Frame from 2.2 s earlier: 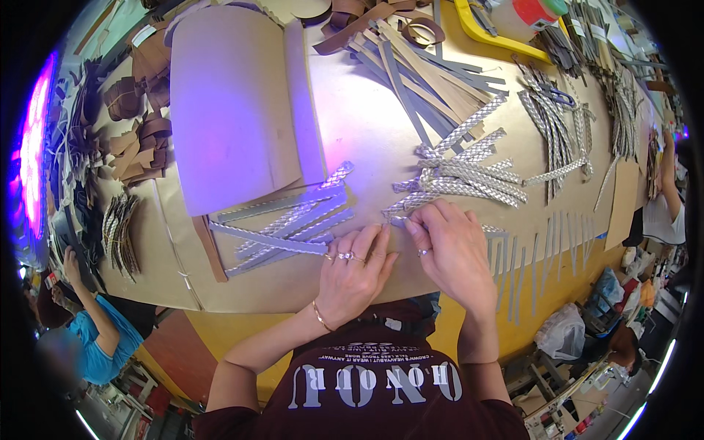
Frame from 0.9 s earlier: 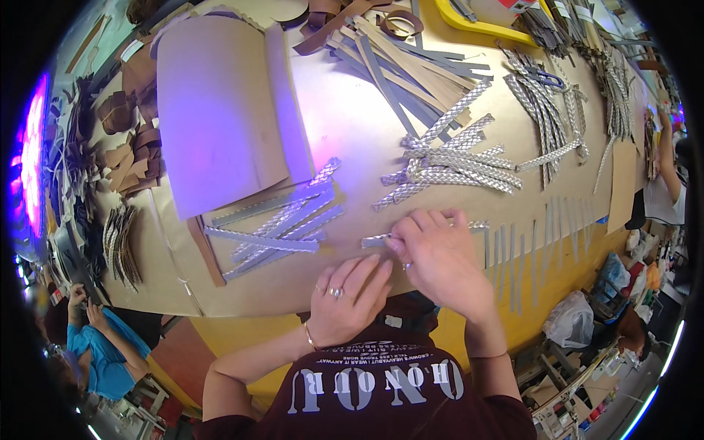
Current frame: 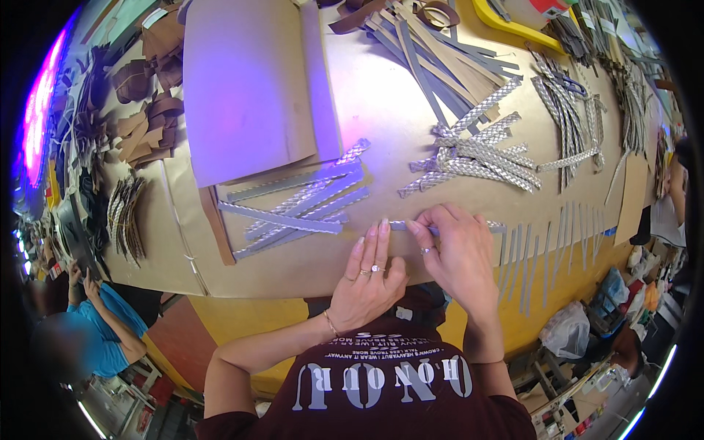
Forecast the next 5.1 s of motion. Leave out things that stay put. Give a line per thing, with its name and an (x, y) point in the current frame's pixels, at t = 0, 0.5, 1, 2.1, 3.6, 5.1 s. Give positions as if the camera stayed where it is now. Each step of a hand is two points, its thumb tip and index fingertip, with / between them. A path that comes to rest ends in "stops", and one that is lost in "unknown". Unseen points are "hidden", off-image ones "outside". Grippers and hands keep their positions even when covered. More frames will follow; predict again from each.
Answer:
silver braided strip with grey backing: (440, 227) (440, 226) (441, 224) (439, 225) (437, 223) (399, 237)
left hand: (399, 268)/(388, 265) (400, 271)/(386, 268) (401, 271)/(390, 229) (403, 262)/(400, 226) (403, 257)/(415, 223) (404, 279)/(397, 235)
right hand: (414, 224)/(425, 224) (413, 224)/(423, 224) (409, 223)/(418, 221) (437, 221)/(450, 227) (460, 223)/(468, 230) (451, 237)/(466, 233)

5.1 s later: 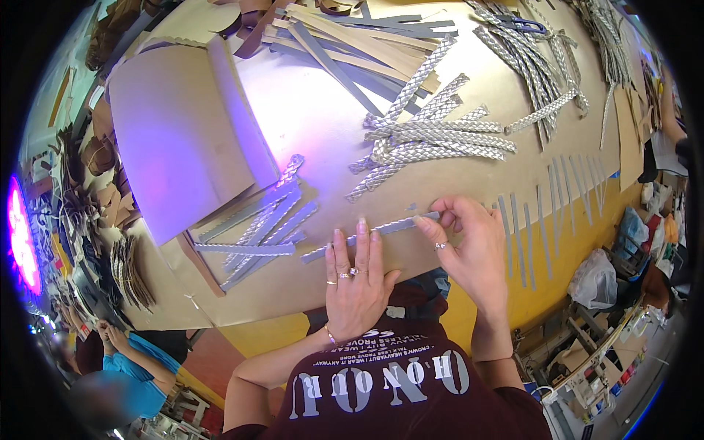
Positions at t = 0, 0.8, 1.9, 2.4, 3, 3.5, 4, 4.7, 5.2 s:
silver braided strip with grey backing: (372, 232) (370, 226) (362, 231) (365, 228) (363, 231) (362, 230) (362, 229) (360, 221) (366, 234)
left hand: (392, 271)/(370, 231) (395, 263)/(375, 224) (399, 254)/(394, 218) (404, 253)/(396, 216) (406, 252)/(398, 216) (407, 247)/(404, 215) (404, 247)/(401, 214) (376, 269)/(342, 227) (330, 266)/(324, 262)
right hand: (423, 223)/(440, 214) (421, 215)/(430, 215) (417, 210)/(430, 213) (424, 223)/(429, 217) (431, 209)/(436, 208) (428, 210)/(438, 210) (442, 209)/(448, 198) (453, 221)/(433, 192) (464, 161)/(472, 137)

